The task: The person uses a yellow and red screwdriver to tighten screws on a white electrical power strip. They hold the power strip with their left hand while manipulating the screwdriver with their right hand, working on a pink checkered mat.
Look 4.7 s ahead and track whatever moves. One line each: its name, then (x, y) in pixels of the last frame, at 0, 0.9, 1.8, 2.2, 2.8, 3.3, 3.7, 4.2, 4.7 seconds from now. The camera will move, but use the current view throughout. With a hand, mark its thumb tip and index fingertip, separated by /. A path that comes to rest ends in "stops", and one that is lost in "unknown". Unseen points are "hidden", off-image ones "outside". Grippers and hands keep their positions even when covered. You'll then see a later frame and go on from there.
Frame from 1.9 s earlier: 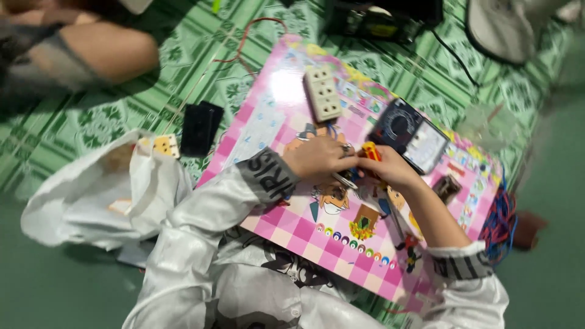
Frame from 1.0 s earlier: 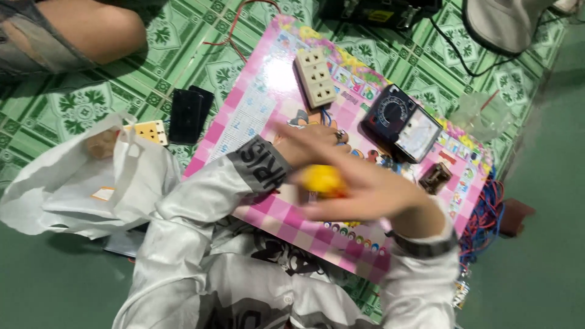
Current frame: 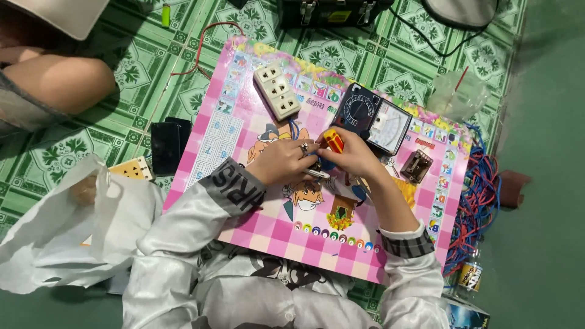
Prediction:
yellow and red screwdriver: (338, 149) (341, 151) (339, 152) (374, 152) (289, 173) (454, 199) (419, 160) (399, 151) (396, 148)
right hand: (319, 152)/(319, 142) (320, 152)/(325, 144) (319, 152)/(325, 144) (351, 142)/(340, 124) (270, 200)/(253, 167) (533, 255)/(499, 203) (487, 174)/(450, 155) (450, 157)/(429, 143) (448, 158)/(427, 143)

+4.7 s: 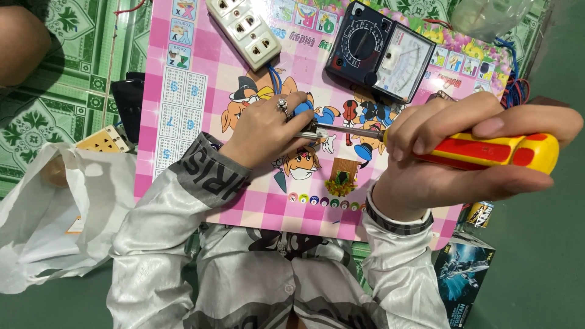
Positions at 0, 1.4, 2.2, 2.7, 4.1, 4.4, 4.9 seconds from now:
yellow and red screwdriver: (430, 144) (386, 148) (438, 123) (408, 136) (399, 139) stops
right hand: (540, 183)/(486, 130) (412, 185)/(454, 128) (488, 136)/outside (507, 135)/(398, 118) (395, 137)/(502, 152) (393, 133)/(498, 147) (419, 143)/(443, 140)

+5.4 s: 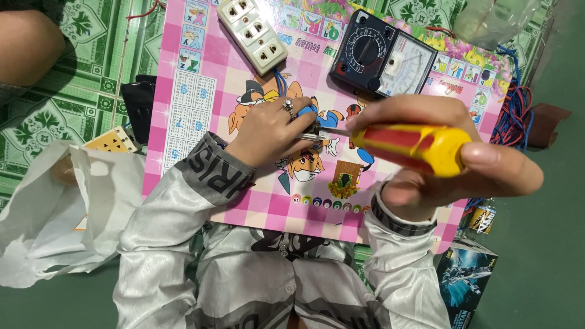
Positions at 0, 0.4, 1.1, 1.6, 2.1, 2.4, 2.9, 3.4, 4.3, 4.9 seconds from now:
yellow and red screwdriver: (386, 142) (400, 133) (393, 146) (380, 152) (393, 147) (420, 108) (424, 120) (414, 135) (402, 168) (450, 151)
left hand: (319, 136)/(309, 116) (322, 140)/(312, 116) (320, 143)/(315, 110) (326, 140)/(316, 109) stops
right hand: (395, 175)/(426, 130) (380, 148)/(482, 153) (385, 161)/(458, 141) (425, 197)/(426, 131) (425, 160)/(385, 123) (414, 154)/(508, 101) (433, 144)/(533, 130) (418, 151)/(504, 149) (388, 170)/(476, 185) (429, 148)/(553, 161)

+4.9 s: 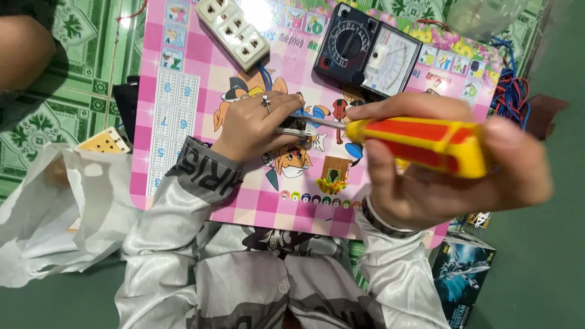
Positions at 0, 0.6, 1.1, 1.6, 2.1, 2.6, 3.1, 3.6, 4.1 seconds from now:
yellow and red screwdriver: (388, 137) (368, 119) (365, 121) (362, 124) (328, 148) (322, 155) (316, 150) (324, 150) (336, 148)
left hand: (306, 139)/(300, 102) (305, 139)/(299, 103) (305, 138)/(299, 103) (304, 139)/(299, 103) (301, 139)/(296, 103) (297, 141)/(293, 104) stops
right hand: (376, 137)/(469, 142) (356, 123)/(438, 105) (352, 125)/(433, 110) (351, 128)/(425, 115) (359, 179)/(397, 154) (359, 176)/(406, 170) (349, 166)/(405, 158) (346, 166)/(406, 165) (337, 163)/(406, 143)

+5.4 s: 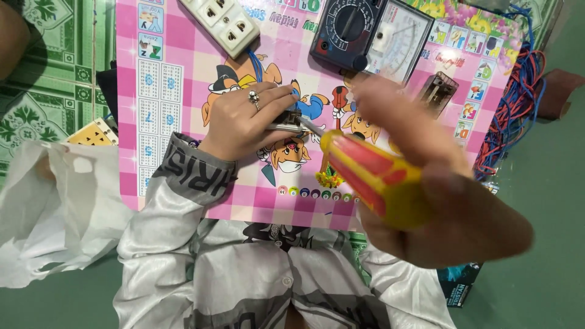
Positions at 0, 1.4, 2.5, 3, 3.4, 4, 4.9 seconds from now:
yellow and red screwdriver: (352, 164) (382, 139) (361, 189) (353, 187) (352, 178) (345, 181) (356, 169)
right hand: (367, 215)/(394, 121) (377, 188)/(479, 133) (330, 215)/(400, 198) (315, 217)/(384, 188) (321, 182)/(369, 191) (306, 187)/(364, 195) (338, 163)/(406, 175)

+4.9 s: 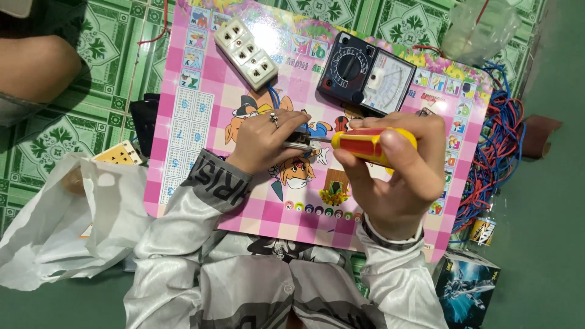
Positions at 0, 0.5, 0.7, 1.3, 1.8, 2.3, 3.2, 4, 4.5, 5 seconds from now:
yellow and red screwdriver: (356, 144) (354, 150) (356, 151) (416, 153) (376, 136) (378, 138) (370, 137) (350, 162) (348, 149) (486, 189)
right hand: (343, 148)/(389, 138) (342, 139)/(397, 149) (345, 134)/(398, 159) (426, 155)/(508, 155) (361, 135)/(428, 135) (363, 137)/(431, 140) (361, 131)/(423, 137) (362, 174)/(359, 151) (342, 155)/(375, 147) outside/(542, 209)

